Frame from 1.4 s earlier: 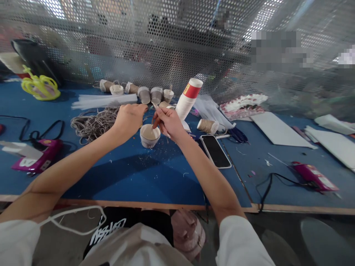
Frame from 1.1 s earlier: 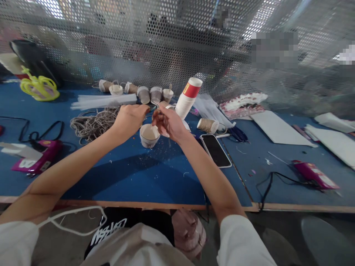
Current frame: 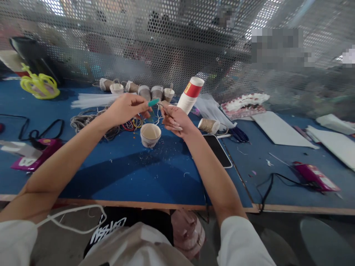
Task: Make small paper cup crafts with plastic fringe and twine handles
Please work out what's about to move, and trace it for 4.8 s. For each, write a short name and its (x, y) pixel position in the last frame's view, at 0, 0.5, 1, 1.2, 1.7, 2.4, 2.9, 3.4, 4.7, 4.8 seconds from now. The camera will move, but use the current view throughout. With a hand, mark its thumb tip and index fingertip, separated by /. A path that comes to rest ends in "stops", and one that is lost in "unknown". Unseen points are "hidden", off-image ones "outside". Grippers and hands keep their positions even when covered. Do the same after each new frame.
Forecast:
left hand: (152, 104)/(151, 113) (150, 105)/(151, 114) (149, 109)/(154, 117) (150, 112)/(154, 119) (151, 110)/(155, 117) (149, 105)/(147, 106) (150, 110)/(150, 112) (152, 112)/(151, 115) (150, 101)/(152, 113) (153, 105)/(152, 116)
right hand: (160, 103)/(163, 114) (162, 99)/(169, 117) (162, 101)/(170, 115) (161, 101)/(166, 114) (163, 103)/(169, 113) (167, 102)/(168, 116) (169, 109)/(170, 119) (171, 102)/(169, 115) (162, 101)/(168, 121) (161, 102)/(166, 122)

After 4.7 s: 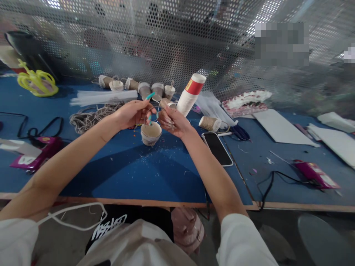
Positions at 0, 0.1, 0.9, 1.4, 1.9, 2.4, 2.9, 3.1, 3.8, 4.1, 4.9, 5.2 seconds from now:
short piece of twine: (157, 101) (158, 104) (157, 112) (158, 108) (156, 109) (156, 113) (157, 114) (156, 115) (155, 120) (156, 109) (156, 115) (156, 114)
left hand: (150, 98)/(153, 111) (154, 103)/(153, 113) (156, 111)/(152, 118) (152, 107)/(151, 114) (152, 107)/(151, 115) (155, 107)/(152, 116) (160, 110)/(152, 120) (158, 111)/(152, 120) (159, 111)/(152, 122) (151, 107)/(148, 117) (157, 114)/(153, 121) (157, 113)/(154, 120)
right hand: (163, 99)/(169, 119) (162, 99)/(167, 120) (155, 108)/(160, 120) (162, 102)/(166, 123) (157, 106)/(164, 122) (162, 115)/(161, 121) (164, 114)/(164, 124) (159, 116)/(161, 126) (156, 121)/(162, 126) (160, 108)/(165, 120) (157, 116)/(162, 124) (156, 116)/(161, 123)

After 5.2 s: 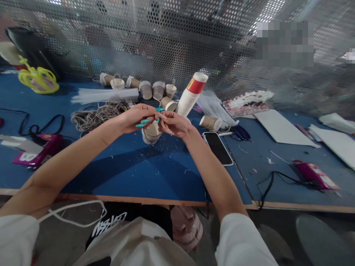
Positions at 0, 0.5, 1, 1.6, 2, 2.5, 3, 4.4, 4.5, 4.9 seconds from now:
short piece of twine: (158, 113) (161, 105) (158, 102) (164, 105) (167, 106) (166, 101) (164, 104) (161, 98) (161, 95) (160, 99)
left hand: (158, 111)/(156, 119) (157, 103)/(155, 112) (156, 99)/(156, 110) (159, 106)/(156, 116) (163, 107)/(164, 111) (161, 113)/(158, 110) (157, 105)/(159, 114) (153, 100)/(151, 105) (153, 100)/(150, 103) (153, 100)/(148, 104)
right hand: (158, 115)/(162, 121) (170, 102)/(171, 117) (174, 105)/(176, 119) (168, 100)/(166, 117) (170, 99)/(174, 114) (171, 93)/(177, 110) (164, 100)/(167, 114) (168, 96)/(169, 113) (168, 98)/(168, 115) (163, 108)/(164, 113)

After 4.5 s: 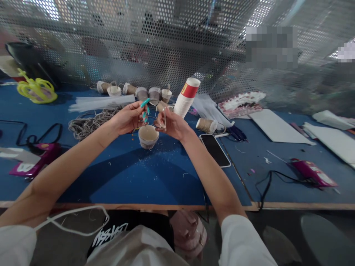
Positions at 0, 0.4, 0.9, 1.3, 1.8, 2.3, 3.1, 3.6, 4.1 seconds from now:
short piece of twine: (155, 101) (154, 105) (150, 118) (148, 125) (149, 124) (149, 125) (149, 120) (149, 120) (150, 124)
left hand: (148, 106)/(145, 109) (148, 106)/(143, 110) (145, 121)/(143, 123) (142, 127)/(143, 125) unknown
right hand: (162, 104)/(162, 120) (157, 114)/(159, 118) (152, 121)/(155, 126) (153, 125)/(155, 128) (154, 126)/(158, 130) (155, 128)/(159, 131) (154, 125)/(156, 127) (155, 124)/(157, 125) (156, 127)/(160, 128)

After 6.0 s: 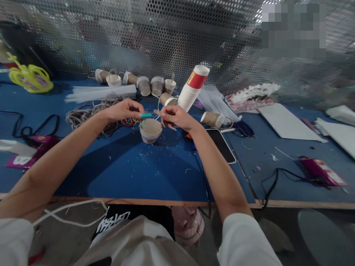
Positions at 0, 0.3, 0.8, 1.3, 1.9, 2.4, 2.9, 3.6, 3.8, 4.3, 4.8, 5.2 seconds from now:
short piece of twine: (152, 111) (152, 111) (152, 112) (152, 111) (152, 115) (154, 115) (155, 115) (152, 112) (151, 110) (153, 105) (152, 89) (149, 87)
left hand: (147, 118)/(142, 120) (146, 118)/(141, 119) (145, 120)/(140, 121) (145, 119)/(142, 120) (145, 121)/(142, 126) (145, 121)/(146, 128) (145, 121)/(151, 125) (141, 130)/(148, 128) (141, 129)/(144, 126) (142, 128)/(145, 123) (145, 106)/(139, 104) (142, 98)/(133, 97)
right hand: (158, 114)/(164, 120) (160, 114)/(162, 122) (158, 116)/(162, 121) (159, 114)/(162, 121) (160, 116)/(165, 123) (162, 117)/(165, 124) (162, 114)/(166, 122) (159, 112)/(163, 120) (159, 110)/(162, 120) (162, 100)/(165, 112) (166, 95)/(163, 107) (164, 96)/(164, 109)

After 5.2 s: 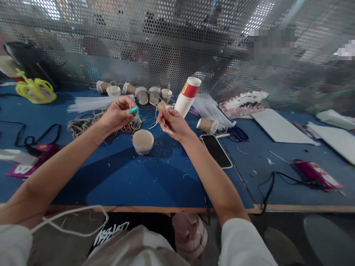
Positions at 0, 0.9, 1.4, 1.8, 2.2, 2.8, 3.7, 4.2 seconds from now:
short piece of twine: (146, 98) (146, 115) (143, 119) (145, 122) (144, 122) (143, 118) (145, 107) (158, 122)
left hand: (139, 108)/(131, 107) (138, 131)/(139, 127) (135, 129)/(135, 125) (139, 130)/(138, 129) (136, 130)/(136, 130) (138, 127)/(134, 130) (146, 111)/(146, 119) (152, 135)/(148, 134)
right hand: (160, 106)/(160, 117) (153, 113)/(153, 120) (146, 120)/(148, 126) (151, 126)/(152, 130) (146, 125)/(151, 131) (149, 118)/(151, 124) (149, 112)/(161, 127) (143, 118)/(152, 130)

